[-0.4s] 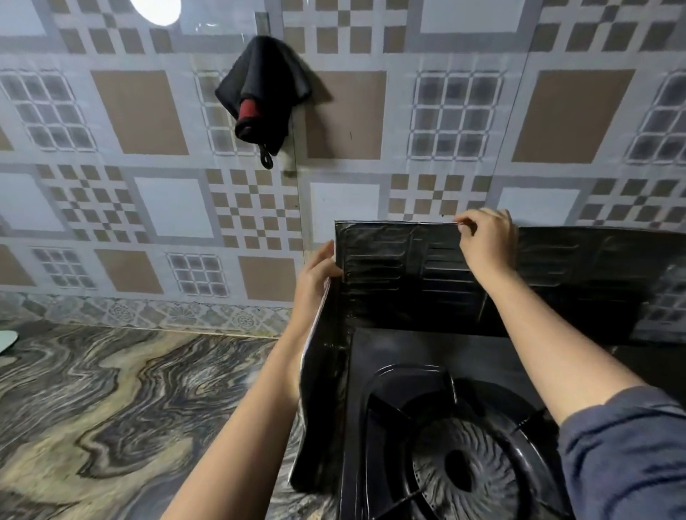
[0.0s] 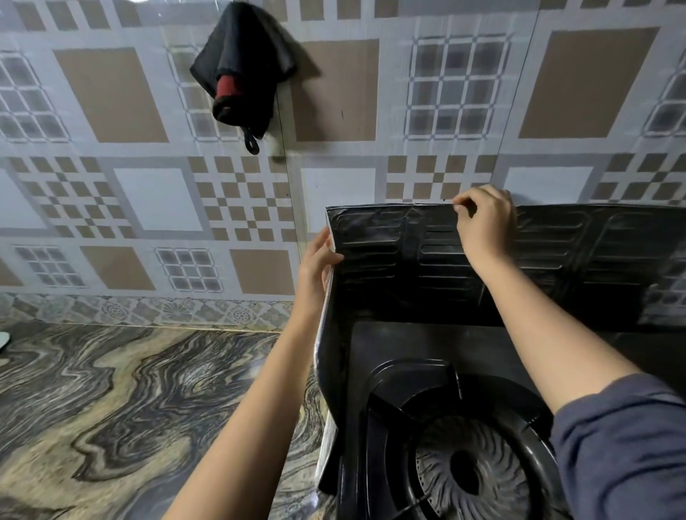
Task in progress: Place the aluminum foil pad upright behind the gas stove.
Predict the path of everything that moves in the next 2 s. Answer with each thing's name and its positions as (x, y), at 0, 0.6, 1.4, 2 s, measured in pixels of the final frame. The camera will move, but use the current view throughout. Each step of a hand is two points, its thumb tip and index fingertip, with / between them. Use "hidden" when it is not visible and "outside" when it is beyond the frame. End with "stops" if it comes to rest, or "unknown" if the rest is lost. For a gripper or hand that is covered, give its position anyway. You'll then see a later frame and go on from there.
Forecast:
black foil splash guard: (450, 266) (453, 265) (460, 268) (482, 290)
left hand: (351, 260)/(337, 242) (337, 256)/(348, 224) (340, 250)/(342, 228) (372, 244)/(353, 213)
right hand: (460, 206)/(456, 203) (466, 204)/(462, 203) (478, 207)/(472, 203) (509, 220)/(511, 199)

